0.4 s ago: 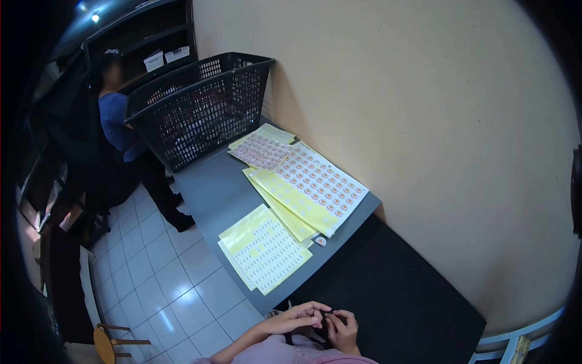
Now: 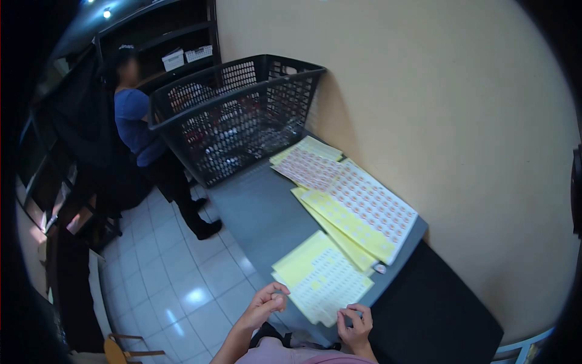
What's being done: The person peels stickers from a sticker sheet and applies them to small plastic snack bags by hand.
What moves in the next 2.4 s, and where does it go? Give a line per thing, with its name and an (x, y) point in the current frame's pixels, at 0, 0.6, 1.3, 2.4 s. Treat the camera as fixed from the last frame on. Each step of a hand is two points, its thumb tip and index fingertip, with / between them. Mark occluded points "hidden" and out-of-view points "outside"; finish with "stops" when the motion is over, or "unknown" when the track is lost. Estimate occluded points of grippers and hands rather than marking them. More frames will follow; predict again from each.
left hand: (281, 300)/(288, 293) (130, 168)/(132, 171) (204, 101)/(210, 99) (290, 27)/(298, 18)
right hand: (339, 313)/(342, 311) (258, 254)/(259, 250) (242, 192)/(244, 183) (292, 171)/(295, 163)

